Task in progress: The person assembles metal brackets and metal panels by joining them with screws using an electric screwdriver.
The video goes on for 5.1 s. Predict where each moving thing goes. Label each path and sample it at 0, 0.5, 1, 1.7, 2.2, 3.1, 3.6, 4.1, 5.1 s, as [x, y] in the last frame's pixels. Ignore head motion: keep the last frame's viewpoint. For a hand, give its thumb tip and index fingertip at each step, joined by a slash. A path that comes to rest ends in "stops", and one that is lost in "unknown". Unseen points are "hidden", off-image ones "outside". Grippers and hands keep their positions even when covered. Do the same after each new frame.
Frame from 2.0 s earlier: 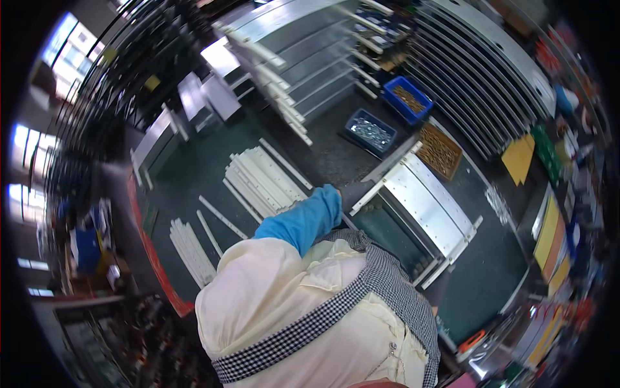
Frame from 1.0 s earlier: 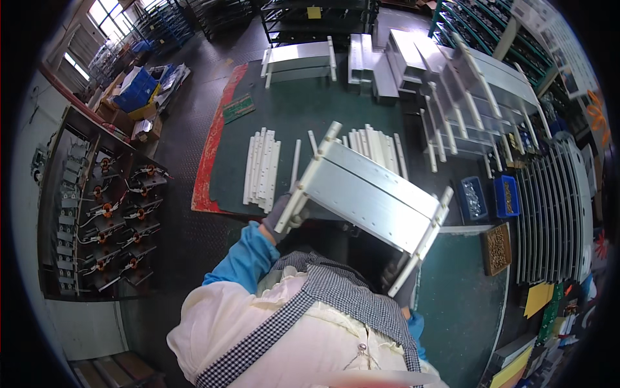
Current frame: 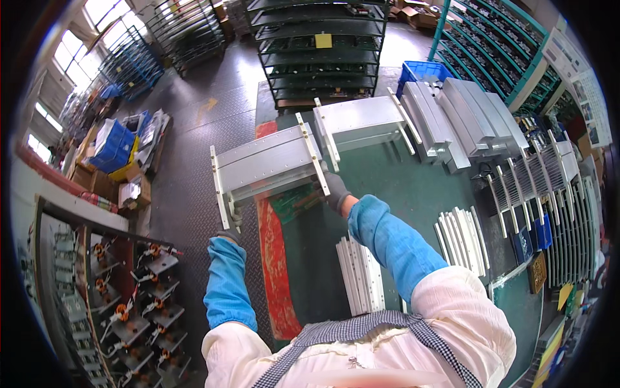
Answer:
assembled metal panel frame with white bars: [269, 167] [294, 138] [308, 132] stops
assembled metal panel frame with white bars: [363, 123] [363, 123] [363, 123] [385, 116] [393, 119] [402, 117] stops
stack of narrow metal panels: hidden hidden hidden hidden hidden [448, 118] [456, 120] [473, 198] [530, 317]
stack of narrow metal panels: hidden hidden hidden hidden hidden hidden hidden [484, 211] [528, 364]
left hand: [233, 184]/[241, 183] [248, 163]/[255, 165] [257, 159]/[267, 161] [330, 159]/[324, 159] [340, 165]/[344, 166] [360, 189]/[361, 191] [363, 191]/[362, 191] [482, 212]/[480, 197] [524, 320]/[530, 310]
right hand: [328, 164]/[321, 175] [341, 155]/[336, 158] [403, 166]/[398, 166] [426, 140]/[419, 138] [434, 151]/[428, 147] [461, 132]/[456, 137] [465, 131]/[469, 129] [487, 261]/[485, 235] [516, 378]/[521, 376]

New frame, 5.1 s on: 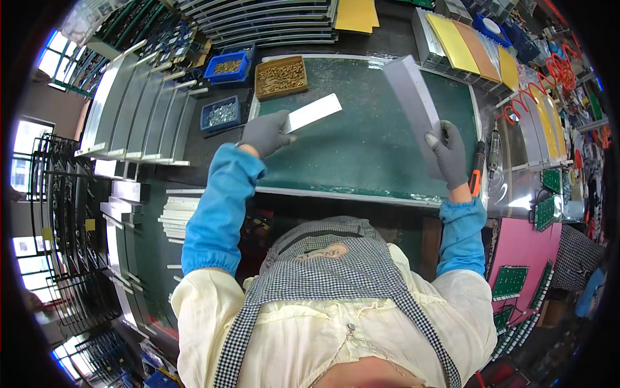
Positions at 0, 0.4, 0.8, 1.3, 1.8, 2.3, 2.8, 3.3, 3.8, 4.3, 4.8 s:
stack of narrow metal panels: [302, 116] [312, 117] [310, 135] [306, 123] [302, 115] stops
stack of narrow metal panels: [415, 105] [426, 147] [421, 149] [416, 132] [410, 116] stops
stack of wide metal panels: hidden hidden hidden hidden [123, 198] [123, 198] [121, 193] [132, 197] [137, 198] [107, 224] [232, 150]
stack of wide metal panels: hidden hidden hidden hidden hidden hidden [130, 192] [138, 197] [142, 197] [113, 221] [283, 105]
left hand: [292, 139]/[284, 123] [318, 124]/[306, 104] [297, 127]/[315, 107] [303, 128]/[305, 116] [304, 113]/[307, 103] [143, 184]/[140, 192] [145, 181]/[139, 205] [156, 195]/[153, 216] [156, 195]/[145, 215] [122, 238]/[123, 224] [216, 200]/[207, 154]
right hand: [424, 141]/[431, 124] [421, 142]/[436, 141] [431, 143]/[416, 122] [425, 131]/[418, 115] [417, 127]/[413, 103] [356, 122]/[354, 103] [296, 157]/[292, 145] [285, 155]/[281, 145] [277, 154]/[274, 144] [235, 169]/[227, 157] [258, 167]/[248, 142]

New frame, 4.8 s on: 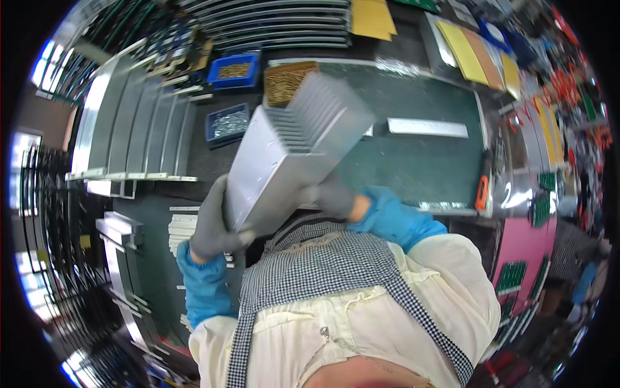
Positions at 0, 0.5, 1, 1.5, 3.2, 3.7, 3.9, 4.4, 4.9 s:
stack of narrow metal panels: [427, 127] [427, 127] [427, 127] [427, 127] [421, 136] [422, 139] [425, 139] [424, 138] [427, 132]
stack of wide metal panels: [266, 175] [325, 153] [318, 157] [316, 156] [341, 149] stops
stack of wide metal panels: [327, 126] [450, 162] [435, 156] [435, 156] [427, 159] [427, 158] [427, 158] [425, 157] [426, 150]
left hand: [251, 233]/[233, 178] [303, 168]/[319, 137] [282, 143]/[270, 120] [268, 145]/[266, 135] [391, 151]/[372, 138] [390, 147]/[378, 136] [392, 146]/[380, 136] [390, 146]/[378, 134] [293, 127]/[276, 119]
right hand: [303, 198]/[284, 165] [443, 179]/[448, 141] [405, 162]/[410, 134] [361, 152]/[371, 141] [464, 151]/[460, 147] [462, 159]/[460, 152] [464, 159]/[461, 151] [463, 159]/[460, 149] [437, 141]/[430, 128]

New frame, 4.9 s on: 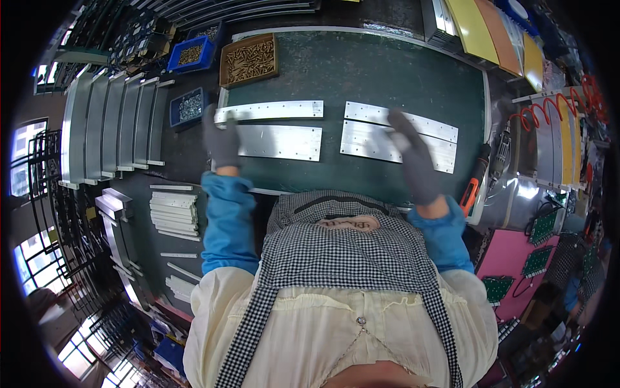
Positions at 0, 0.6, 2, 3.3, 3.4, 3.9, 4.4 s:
left hand: [235, 113]/[220, 105] [217, 125]/[214, 120] [184, 257]/[186, 277] [198, 268]/[192, 274] [198, 267]/[192, 273] [198, 264]/[199, 270] [183, 261]/[182, 259]
right hand: [394, 136]/[394, 115] [305, 127]/[326, 114] [250, 152]/[247, 128] [245, 198]/[237, 186] [244, 200]/[236, 189] [248, 202]/[239, 193] [246, 197]/[241, 187]

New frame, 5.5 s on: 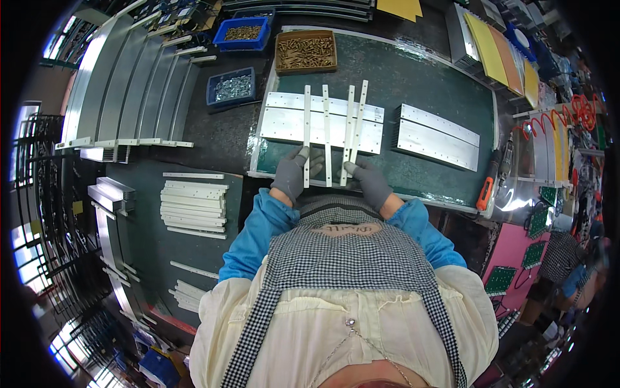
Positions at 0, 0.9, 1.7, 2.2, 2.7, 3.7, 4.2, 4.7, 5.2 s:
white bracket bar with holes: [307, 136] [274, 130] [278, 121] stops
white bracket bar with holes: [348, 136] [360, 133] [406, 138] [407, 133] [410, 124] stops
white bracket bar with holes: [357, 128] [378, 127] [472, 142] [470, 159] stops
orange and black electric screwdriver: [489, 180] [489, 180] [489, 180] [489, 180] [489, 180] [524, 209] [563, 221] [569, 214] [541, 168]
handful of brass screws: hidden hidden hidden hidden hidden hidden [299, 45] [363, 65] [439, 154]
left hand: [306, 148]/[312, 147] [271, 114]/[280, 110] [402, 153]/[390, 148] [399, 141]/[388, 136] [390, 129]/[371, 120] [308, 53]/[302, 43] [291, 38]/[294, 35] [367, 53]/[376, 50] [441, 160]/[443, 152]
right hand: [347, 163]/[342, 165] [364, 164]/[358, 161] [452, 172]/[443, 169] [460, 188]/[449, 186] [467, 190]/[464, 182] [518, 198]/[531, 194] [560, 217]/[568, 196] [575, 241]/[582, 189] [551, 173]/[546, 137]

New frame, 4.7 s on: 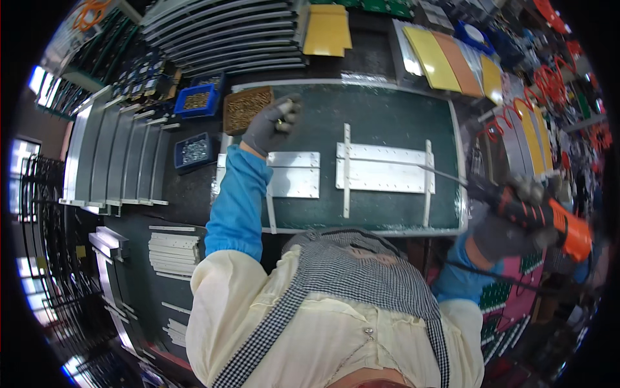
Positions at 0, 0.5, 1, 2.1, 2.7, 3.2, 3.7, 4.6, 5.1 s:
white bracket bar with holes: [224, 181] [224, 181] [224, 181] [205, 188] [192, 185] [171, 186] stops
orange and black electric screwdriver: [533, 215] [479, 172] [447, 150] [219, 110] [197, 111] [182, 110] [188, 144] [198, 154] [212, 145]
handful of brass screws: [284, 117] [366, 186] [349, 193] hidden hidden [207, 217] [205, 205] [206, 202] [210, 201]
left hand: [284, 105]/[295, 99] [367, 193]/[373, 184] [350, 196]/[349, 182] [226, 204]/[237, 199] [225, 202]/[237, 200] [208, 209]/[214, 201] [196, 197]/[207, 187] [195, 192]/[208, 193] [198, 190]/[213, 189]
right hand: [548, 247]/[549, 176] [494, 174]/[482, 132] [452, 141]/[442, 120] [195, 118]/[219, 86] [181, 128]/[190, 116] [166, 126]/[176, 99] [177, 145]/[186, 114] [186, 152]/[198, 123] [202, 137]/[213, 119]

